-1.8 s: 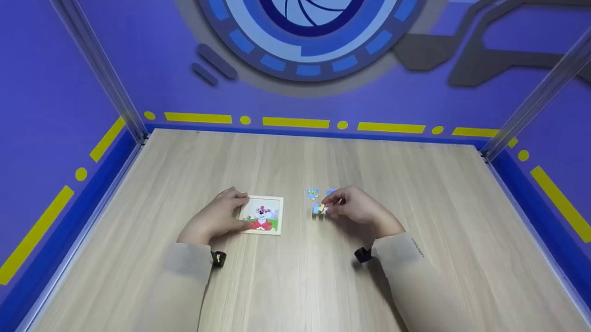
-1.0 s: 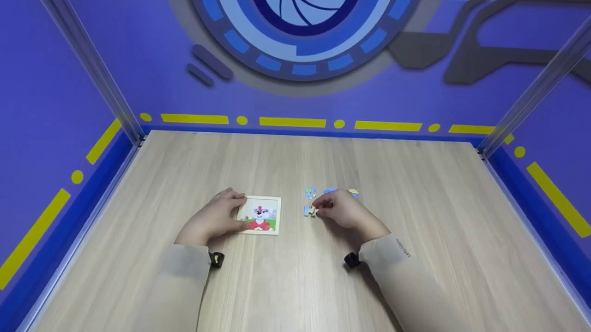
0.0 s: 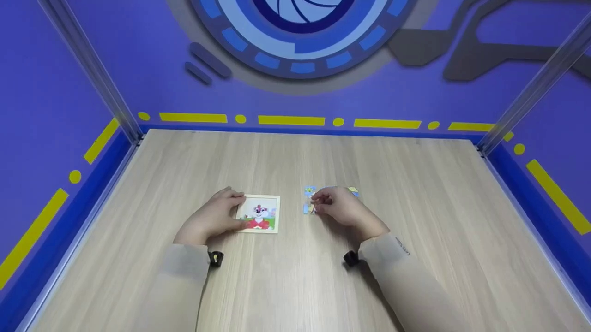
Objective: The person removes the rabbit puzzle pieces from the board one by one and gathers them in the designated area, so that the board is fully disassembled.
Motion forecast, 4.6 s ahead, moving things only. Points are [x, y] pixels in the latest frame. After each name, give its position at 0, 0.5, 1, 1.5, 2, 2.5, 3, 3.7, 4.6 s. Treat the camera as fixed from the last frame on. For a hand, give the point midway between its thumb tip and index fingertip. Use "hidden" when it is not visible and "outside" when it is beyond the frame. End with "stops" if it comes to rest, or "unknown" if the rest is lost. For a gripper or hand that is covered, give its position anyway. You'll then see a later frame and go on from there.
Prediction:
right hand: [317, 208] [306, 205] [276, 192] [266, 193] [260, 206] [261, 212] stops

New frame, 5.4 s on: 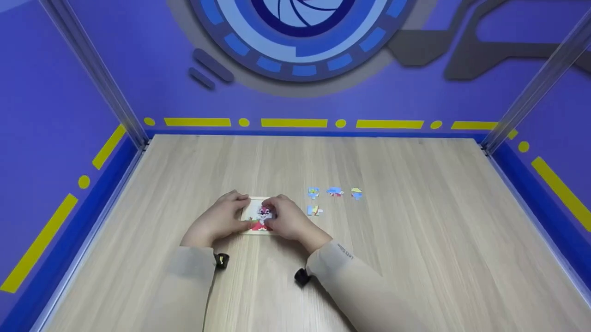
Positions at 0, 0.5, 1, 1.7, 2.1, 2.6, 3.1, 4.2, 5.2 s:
rabbit face puzzle piece: [263, 212] [264, 213] [263, 209] [284, 209] [309, 205] [326, 203] [336, 207] [338, 210] hidden
right hand: [268, 216] [268, 215] [268, 210] [289, 210] [313, 207] [331, 205] [341, 209] [342, 212] [322, 208]

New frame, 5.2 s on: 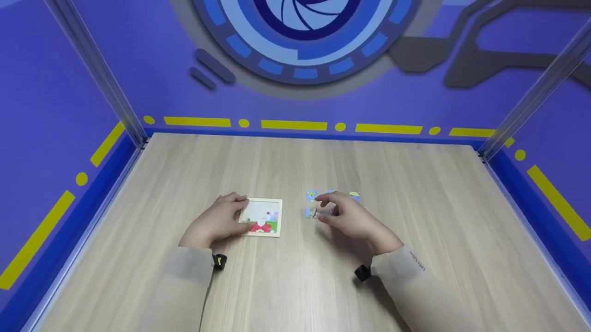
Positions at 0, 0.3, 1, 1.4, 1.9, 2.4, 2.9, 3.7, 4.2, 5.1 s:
pale blue and white puzzle piece: [272, 217] [272, 217] [272, 217] [272, 217] [272, 217] [269, 217] [270, 216] [269, 215] [267, 211] [310, 210]
right hand: [320, 211] [301, 207] [279, 199] [275, 210] [272, 219] [272, 222] [272, 222] [273, 218] [268, 213] [313, 214]

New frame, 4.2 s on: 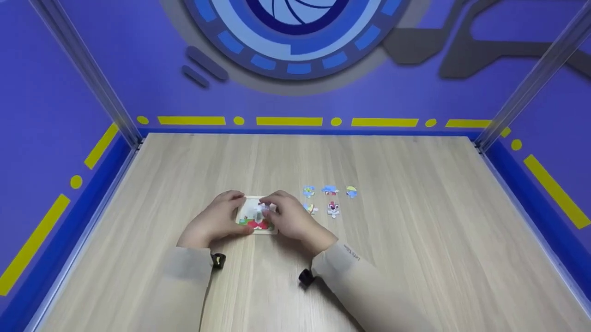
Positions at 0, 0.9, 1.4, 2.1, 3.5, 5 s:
pale blue and white puzzle piece: [265, 208] [307, 206] [333, 205] [351, 205] [354, 208] hidden
right hand: [265, 210] [310, 210] [335, 207] [354, 208] [356, 211] [300, 204]

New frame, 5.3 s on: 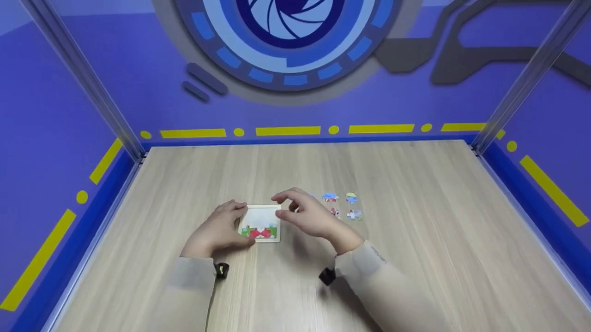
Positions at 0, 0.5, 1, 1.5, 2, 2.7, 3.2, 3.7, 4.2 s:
right hand: [277, 210] [252, 211] [250, 227] [255, 231] [254, 233] [254, 232] [252, 233] [253, 232] [254, 226]

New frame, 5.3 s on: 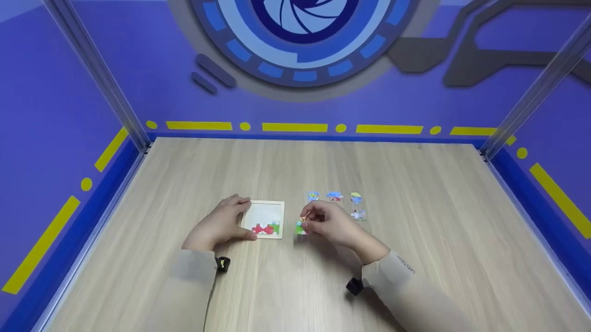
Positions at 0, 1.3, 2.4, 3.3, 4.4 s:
green corner puzzle piece: [302, 227] [313, 236] [312, 237] hidden hidden
right hand: [306, 225] [316, 236] [317, 237] [289, 223] [263, 222]

